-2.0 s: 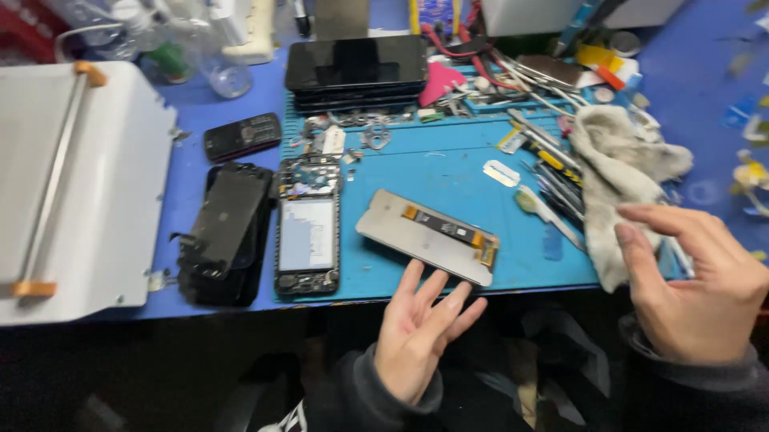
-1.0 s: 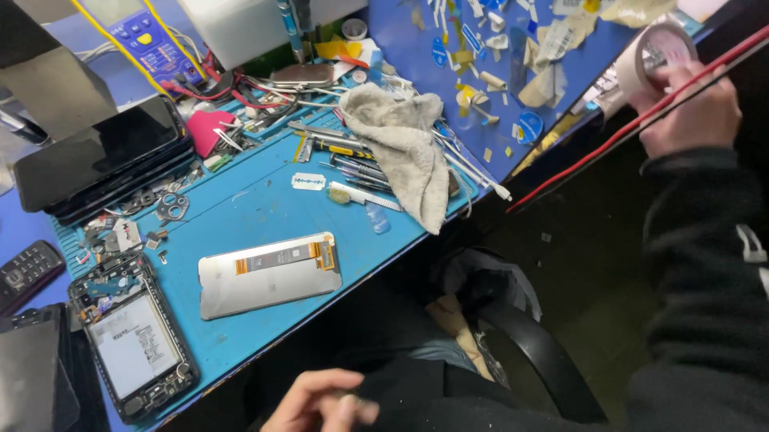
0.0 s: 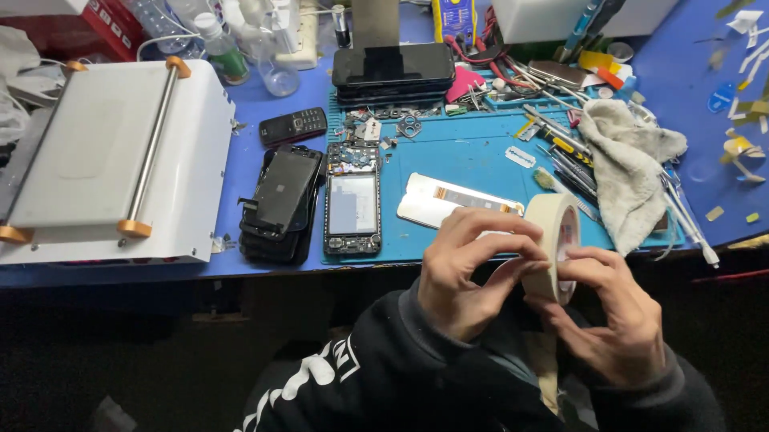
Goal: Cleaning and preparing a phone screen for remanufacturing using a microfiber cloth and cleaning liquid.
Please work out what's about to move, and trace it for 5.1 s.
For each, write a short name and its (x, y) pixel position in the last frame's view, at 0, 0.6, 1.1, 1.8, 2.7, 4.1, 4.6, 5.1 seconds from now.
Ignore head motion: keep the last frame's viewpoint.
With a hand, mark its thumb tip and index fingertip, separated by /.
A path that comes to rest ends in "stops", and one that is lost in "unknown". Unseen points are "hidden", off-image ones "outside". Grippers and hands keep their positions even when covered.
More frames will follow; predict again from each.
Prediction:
roll of masking tape: (550, 247) (557, 261) (555, 258) (572, 252) hidden hidden hidden hidden
small piece of masking tape: hidden hidden (512, 267) hidden (496, 318) (499, 253) (465, 232) (466, 230)
left hand: (533, 265)/(534, 248) (514, 264)/(515, 251) (509, 275)/(499, 262) (512, 267)/(515, 255) (487, 318)/(491, 306) (435, 237)/(423, 207) (456, 268)/(456, 240) (486, 277)/(460, 235)
right hand: (538, 299)/(554, 267) (533, 283)/(555, 244) (530, 274)/(533, 259) (538, 278)/(534, 256) unknown

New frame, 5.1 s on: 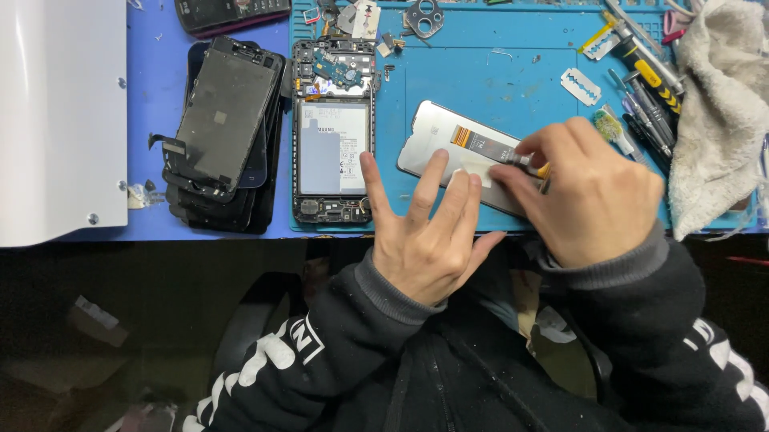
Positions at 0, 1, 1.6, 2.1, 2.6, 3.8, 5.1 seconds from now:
phone screen with orange flex cable: (473, 158) (473, 158) (473, 158) (473, 158) (473, 158) (479, 172) (530, 120)
small piece of masking tape: (477, 174) hidden (489, 174) (489, 174) (489, 174) hidden (513, 121)
grey-white microfiber cloth: (719, 108) (719, 108) outside (757, 62) stops
left hand: (492, 236)/(467, 180) (529, 247)/(497, 159) (531, 268)/(500, 175) (534, 276)/(497, 168) (542, 284)/(494, 175) (520, 301)/(480, 191) (555, 144)/(537, 82)
right hand: (496, 171)/(523, 161) (739, 131)/outside outside outside outside (525, 224)/(568, 141) (569, 194)/(597, 152)

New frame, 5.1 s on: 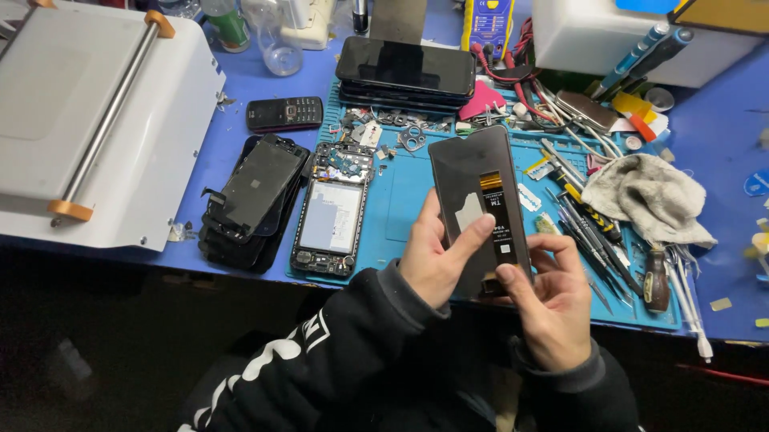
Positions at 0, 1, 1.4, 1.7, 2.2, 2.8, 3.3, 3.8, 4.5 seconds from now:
phone screen with orange flex cable: (481, 214) (474, 224) (471, 221) (467, 220) (462, 213) (468, 212) (476, 219) (480, 221) (496, 265)
small piece of masking tape: (469, 212) (461, 219) (459, 218) (455, 217) (450, 212) (455, 210) (464, 214) (466, 215) (477, 257)
grey-white microfiber cloth: (649, 196) (649, 196) (649, 196) (649, 196) (649, 196) (635, 185) (674, 190) (649, 321) (562, 302)
left hand: (488, 225)/(480, 188) (473, 220)/(471, 199) (472, 221)/(467, 198) (468, 218)/(464, 199) (467, 215)/(461, 193) (475, 215)/(468, 189) (479, 219)/(472, 191) (478, 221)/(473, 195) (497, 277)/(512, 242)
right hand: (508, 267)/(527, 240) (517, 253)/(510, 253) (513, 262)/(507, 261) (511, 260)/(503, 263) (527, 255)/(515, 259) (691, 159)/(692, 154) (698, 186)/(707, 183) (710, 260)/(712, 231) (569, 271)/(576, 246)

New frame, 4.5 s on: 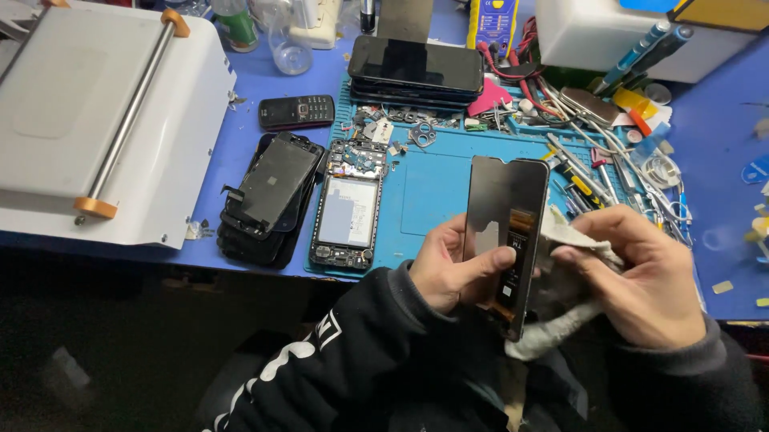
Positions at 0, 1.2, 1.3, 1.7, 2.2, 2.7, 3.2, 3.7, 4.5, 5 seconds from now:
phone screen with orange flex cable: (505, 246) (509, 254) (517, 258) (503, 255) (518, 291) (480, 284) (449, 271) (446, 259) (447, 250) (447, 259)
small piece of masking tape: (487, 239) (487, 247) (492, 253) (482, 249) (494, 281) (463, 271) (434, 262) (431, 252) (434, 248) (434, 258)
grey-white microfiber cloth: (567, 282) (574, 274) (577, 276) (577, 268) (594, 257) (580, 287) (572, 270) (568, 261) (586, 240) (590, 231)
left hand: (508, 255)/(520, 222) (501, 268)/(511, 239) (504, 277)/(515, 249) (498, 270)/(505, 253) (510, 310)/(513, 299) (484, 292)/(487, 284) (460, 276)/(470, 270) (454, 263)/(464, 254) (453, 256)/(463, 244) (456, 272)/(467, 244)
right hand: (575, 249)/(581, 225) (583, 236)/(563, 216) (572, 235)/(554, 220) (595, 257)/(579, 224) (607, 263)/(590, 221) (612, 259)/(593, 239) (596, 261)/(580, 232) (624, 272)/(609, 238) (630, 224)/(632, 179) (622, 231)/(628, 200)

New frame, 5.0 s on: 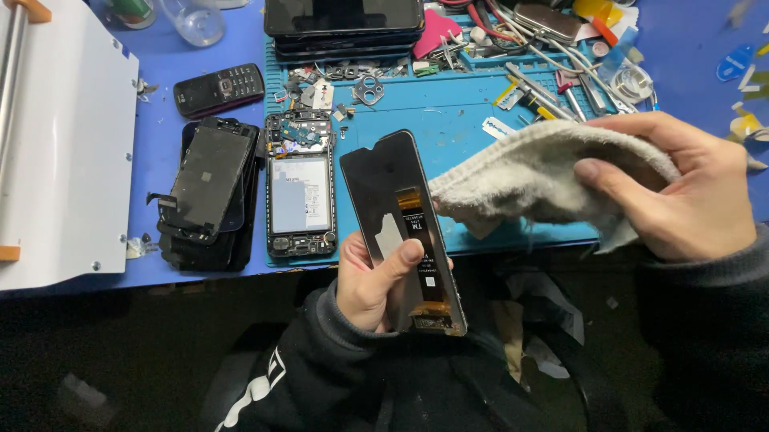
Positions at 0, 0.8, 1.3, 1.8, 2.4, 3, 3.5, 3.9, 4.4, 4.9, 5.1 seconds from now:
phone screen with orange flex cable: (402, 234) (426, 276) (422, 277) (422, 275) (402, 232) (404, 246) (423, 270) (419, 269) (416, 255) (498, 253) (453, 213)
small piece of masking tape: (388, 235) (407, 257) (406, 258) (406, 258) (387, 228) (387, 239) (408, 253) (405, 253) (400, 240) (450, 242) (429, 201)
grey-white microfiber cloth: (553, 178) (492, 230) (492, 223) (491, 218) (492, 209) (471, 203) (473, 194) (482, 198) (494, 204) (588, 282) (542, 245)
clear plastic spray bottle: (195, 20) (195, 20) outside outside (534, 309) (534, 296) outside outside (220, 11) stops
left hand: (414, 247)/(423, 213) (423, 268)/(446, 250) (423, 269)/(439, 256) (430, 268)/(446, 262) (407, 236)/(427, 213) (408, 246)/(426, 218) (429, 263)/(445, 251) (426, 263)/(439, 253) (425, 258)/(443, 240) (486, 286)/(503, 253) (461, 226)/(485, 211)
right hand: (589, 170)/(591, 134) (566, 132)/(575, 84) outside outside (528, 279)/(511, 271) (539, 254)/(510, 234) outside outside (445, 51)/(415, 59) (558, 259)/(520, 242) (543, 231)/(507, 204)

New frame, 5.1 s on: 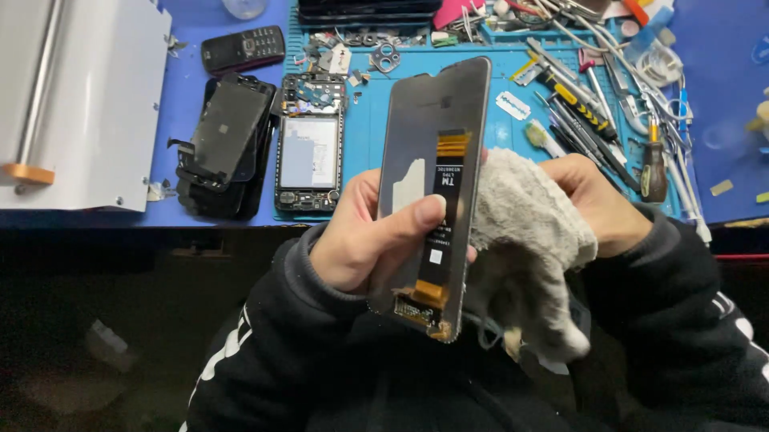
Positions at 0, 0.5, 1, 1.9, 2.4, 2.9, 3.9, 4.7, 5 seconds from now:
phone screen with orange flex cable: (430, 198) (430, 176) (434, 187) (453, 198) (433, 179) (431, 184) (445, 201) (453, 216) (445, 214)
small piece of masking tape: (408, 185) (413, 167) (417, 176) (435, 194) (422, 181) (419, 186) (433, 199) (441, 219) (433, 217)
grey-white microfiber cloth: (531, 240) (531, 216) (536, 197) (549, 212) (529, 229) (524, 232) (511, 203) (520, 204) (508, 223)
left hand: (435, 210)/(463, 198) (435, 174)/(459, 172) (444, 187)/(464, 183) (465, 211)/(473, 189) (450, 183)/(445, 160) (445, 180)/(446, 160) (459, 192)/(460, 179) (466, 213)/(470, 194) (461, 213)/(463, 199)
right hand: (532, 225)/(501, 197) (504, 171)/(503, 129) (525, 168)/(540, 173) (554, 174)/(554, 148) (489, 189)/(485, 182) (485, 199)/(482, 190) (483, 173)/(492, 154) (495, 164)/(504, 151) (487, 189)/(492, 169)

